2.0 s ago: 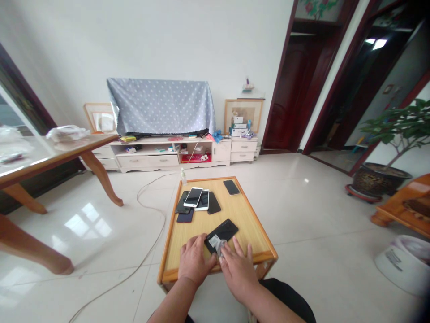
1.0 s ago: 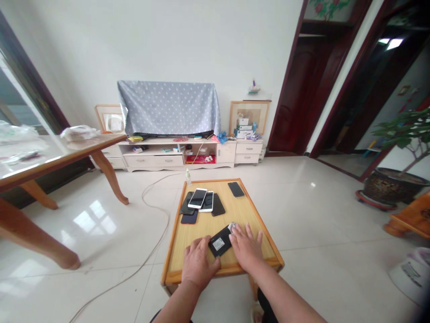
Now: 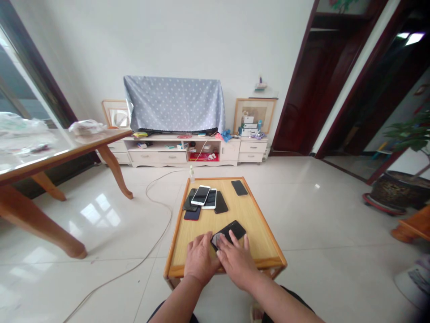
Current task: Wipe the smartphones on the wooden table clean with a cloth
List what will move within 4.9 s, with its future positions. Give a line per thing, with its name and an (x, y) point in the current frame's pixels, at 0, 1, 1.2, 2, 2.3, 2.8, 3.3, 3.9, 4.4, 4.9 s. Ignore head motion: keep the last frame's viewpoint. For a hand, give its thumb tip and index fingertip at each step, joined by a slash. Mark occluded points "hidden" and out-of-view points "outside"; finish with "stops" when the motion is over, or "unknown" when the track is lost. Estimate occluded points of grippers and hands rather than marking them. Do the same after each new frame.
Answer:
small white wiping cloth: (219, 240) (237, 234) (243, 232) (224, 237) (221, 240) (228, 236) (240, 225) (241, 225) (244, 215) (238, 224)
left hand: (216, 256)/(213, 235) (218, 256)/(214, 236) (218, 255)/(215, 236) (218, 256)/(215, 237) (219, 255)/(214, 237) (219, 255)/(215, 236) (222, 259)/(217, 240) (226, 256)/(221, 251) (218, 240)/(217, 243) (215, 235)/(217, 240)
right hand: (222, 249)/(217, 238) (241, 241)/(236, 238) (248, 230)/(244, 229) (229, 243)/(223, 238) (224, 248)/(218, 239) (229, 243)/(224, 237) (241, 232)/(239, 227) (245, 227)/(240, 223) (249, 218)/(243, 217) (242, 226)/(238, 227)

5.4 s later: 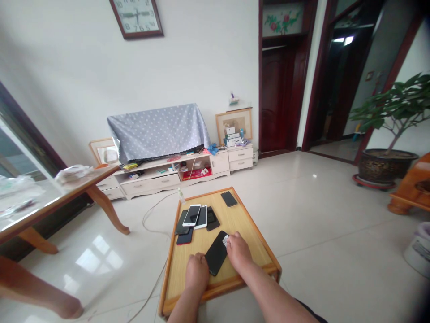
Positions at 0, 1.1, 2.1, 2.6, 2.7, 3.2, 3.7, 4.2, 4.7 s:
small white wiping cloth: (226, 240) (218, 249) (225, 244) (221, 244) (214, 248) (209, 258) (213, 244) (217, 242) (221, 240)
left hand: (201, 257)/(205, 260) (219, 248)/(218, 248) (216, 276)/(206, 253) (215, 273)/(206, 253) (213, 271)/(206, 253) stops
right hand: (230, 241)/(228, 246) (219, 247)/(221, 247) (228, 240)/(228, 242) (223, 247)/(219, 249) (217, 258)/(211, 257) (211, 266)/(204, 259) (214, 254)/(208, 248) (216, 251)/(212, 245) (217, 252)/(214, 245)

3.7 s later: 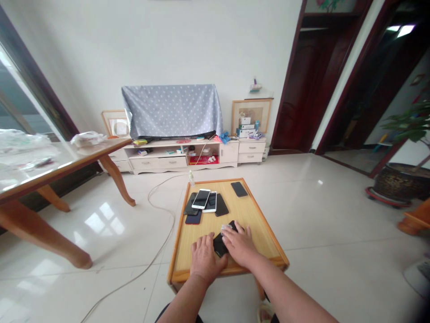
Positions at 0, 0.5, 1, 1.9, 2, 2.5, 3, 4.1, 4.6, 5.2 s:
small white wiping cloth: (226, 229) (229, 227) (234, 226) (237, 224) (225, 237) (223, 245) (226, 243) (234, 232) (231, 233) (217, 244)
right hand: (226, 239)/(220, 231) (228, 236)/(224, 229) (230, 237)/(226, 230) (233, 233)/(230, 227) (225, 246)/(220, 239) (226, 254)/(219, 250) (227, 255)/(220, 251) (238, 232)/(237, 231) (235, 237)/(230, 238) (219, 242)/(217, 247)

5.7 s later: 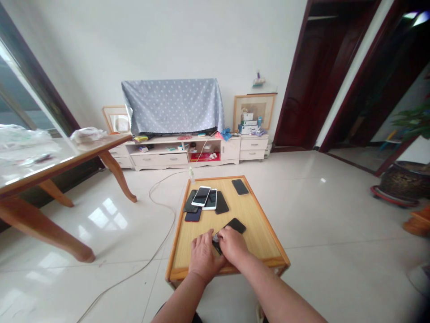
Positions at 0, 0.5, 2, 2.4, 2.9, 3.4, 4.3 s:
small white wiping cloth: (216, 238) (221, 227) (238, 225) (237, 227) (226, 230) (231, 229) (224, 232)
right hand: (223, 237)/(222, 241) (226, 228)/(224, 230) (240, 238)/(237, 231) (243, 242)/(235, 231) (233, 243)/(225, 233) (237, 236)/(231, 232) (222, 251)/(221, 233)

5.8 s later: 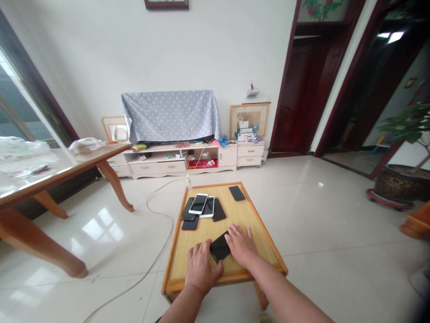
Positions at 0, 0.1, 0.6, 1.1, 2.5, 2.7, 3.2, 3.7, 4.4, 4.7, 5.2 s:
small white wiping cloth: (228, 235) (226, 235) (234, 240) (223, 252) (234, 241) (236, 229) (225, 247) (233, 233) (213, 249) (220, 236) (222, 241)
right hand: (226, 237)/(225, 229) (222, 245)/(221, 235) (230, 255)/(229, 242) (222, 262)/(217, 255) (231, 251)/(230, 242) (231, 235)/(231, 228) (226, 252)/(221, 248) (229, 243)/(228, 236) (215, 256)/(206, 247) (218, 245)/(215, 237) (222, 253)/(219, 242)

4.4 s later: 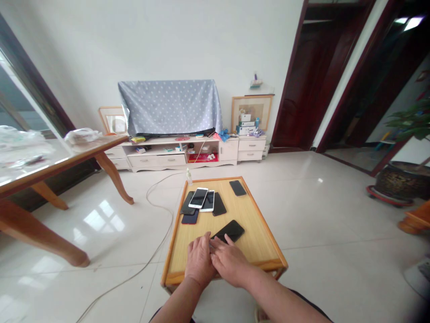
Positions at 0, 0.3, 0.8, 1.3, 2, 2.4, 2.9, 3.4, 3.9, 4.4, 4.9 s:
small white wiping cloth: (213, 244) (221, 231) (222, 236) (235, 232) (227, 240) (224, 238) (217, 242) (217, 238) (223, 229) (225, 232) (238, 234)
right hand: (215, 251)/(206, 242) (219, 240)/(215, 231) (222, 248)/(219, 237) (240, 238)/(231, 235) (230, 246)/(227, 249) (226, 251)/(223, 253) (221, 253)/(217, 256) (222, 239)/(219, 244) (224, 230)/(223, 234) (228, 234)/(226, 238) (238, 235)/(237, 238)

